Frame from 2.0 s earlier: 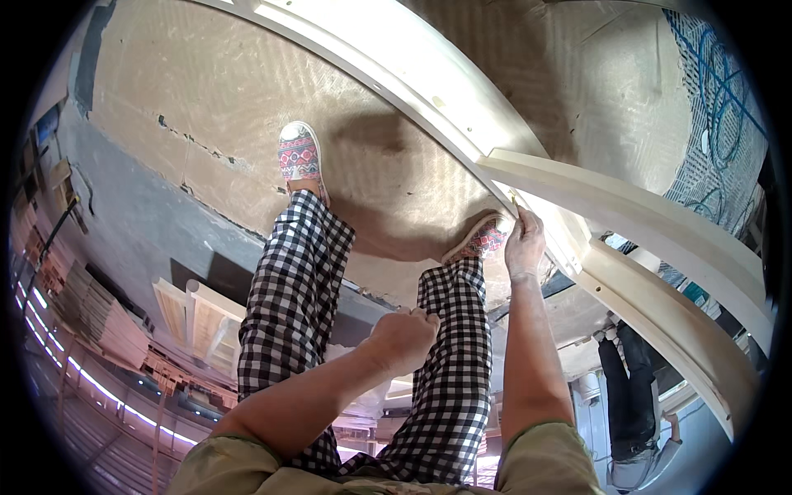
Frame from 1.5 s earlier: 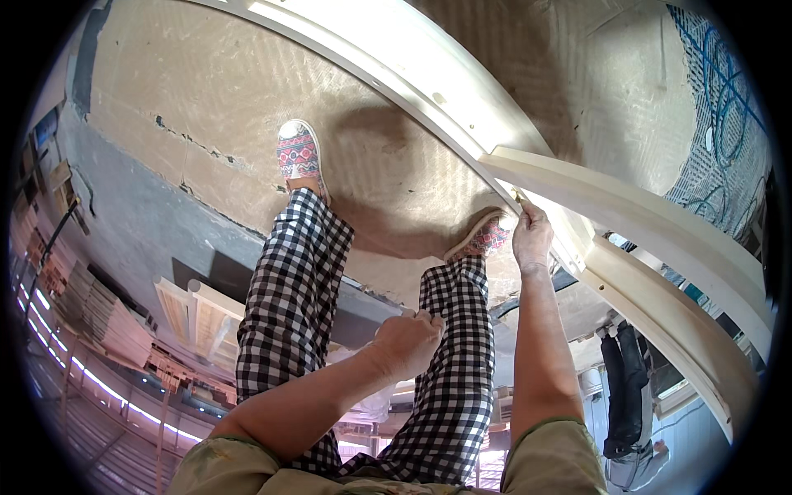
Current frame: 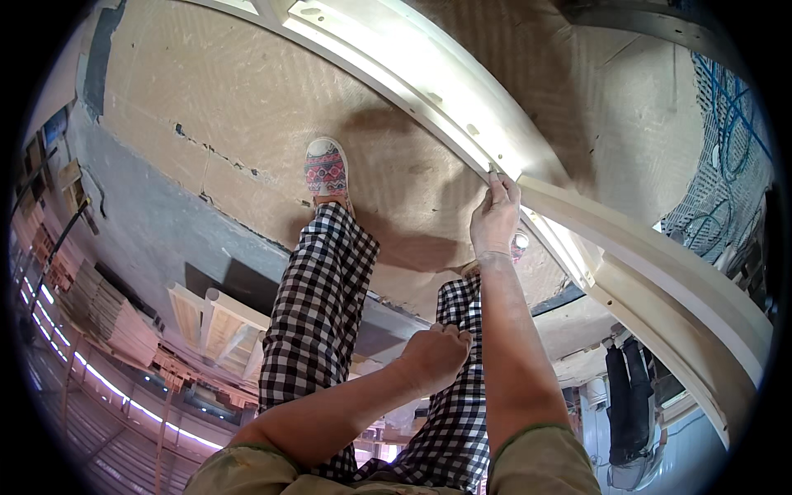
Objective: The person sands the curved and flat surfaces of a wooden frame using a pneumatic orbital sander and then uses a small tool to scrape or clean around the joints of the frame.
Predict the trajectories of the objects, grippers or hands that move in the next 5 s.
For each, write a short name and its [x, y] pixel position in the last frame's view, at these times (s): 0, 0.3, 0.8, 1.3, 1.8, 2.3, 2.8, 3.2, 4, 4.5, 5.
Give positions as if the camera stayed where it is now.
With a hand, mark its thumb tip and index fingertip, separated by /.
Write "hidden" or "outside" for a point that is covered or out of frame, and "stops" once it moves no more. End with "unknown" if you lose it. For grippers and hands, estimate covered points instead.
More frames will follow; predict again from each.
small scraping tool: [493, 170] [493, 170] [486, 172] [463, 199] [393, 120] [365, 71] [363, 72] [365, 91] [363, 73] [366, 66] [297, 45]
translucent plastic bag: hidden hidden [387, 409] [385, 370] [255, 388] [180, 328] [184, 330] [188, 331] [190, 335] [188, 343] [191, 282]
left hand: [449, 358]/[454, 344] [448, 358]/[453, 344] [437, 359]/[446, 341] [417, 325]/[422, 307] [310, 322]/[312, 297] [244, 279]/[257, 258] [248, 285]/[261, 267] [253, 287]/[266, 272] [255, 288]/[269, 272] [253, 289]/[268, 272] [257, 294]/[268, 279]
right hand: [492, 193]/[491, 176] [490, 195]/[492, 177] [491, 192]/[487, 176] [470, 214]/[466, 201] [387, 141]/[391, 118] [361, 99]/[366, 74] [352, 111]/[365, 77] [359, 119]/[366, 91] [358, 113]/[366, 79] [369, 91]/[368, 71] [300, 72]/[302, 49]

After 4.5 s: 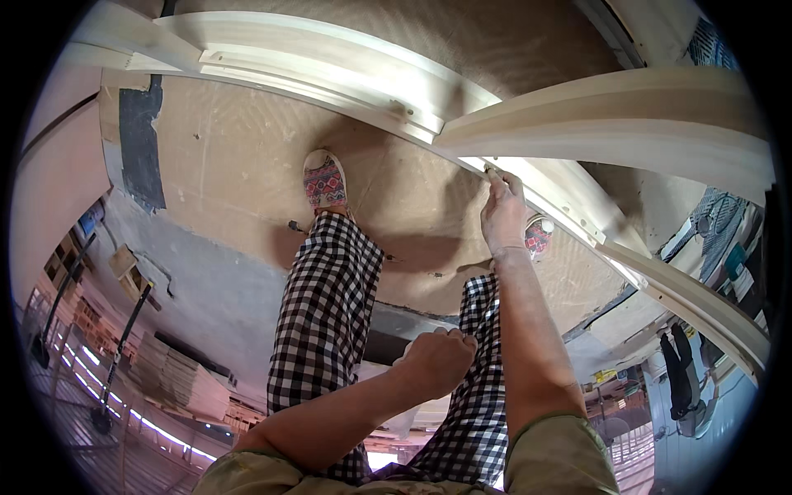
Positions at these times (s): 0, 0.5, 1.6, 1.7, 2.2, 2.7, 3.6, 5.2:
small scraping tool: [488, 167] [431, 155] [430, 144] [405, 155] [268, 97] [274, 83] [291, 87] [194, 106]
translucent plastic bag: [401, 418] [385, 372] [377, 388] [365, 386] [233, 300] [196, 311] [196, 310] hidden
left hand: [451, 363]/[457, 347] [459, 366]/[460, 352] [420, 339]/[424, 322] [405, 337]/[408, 320] [290, 305]/[297, 297] [241, 321]/[250, 311] [253, 325]/[261, 313] [229, 303]/[239, 297]
right hand: [496, 191]/[490, 172] [444, 184]/[438, 160] [432, 163]/[428, 149] [414, 169]/[409, 153] [275, 118]/[272, 99] [276, 100]/[278, 83] [290, 113]/[293, 91] [196, 121]/[195, 104]

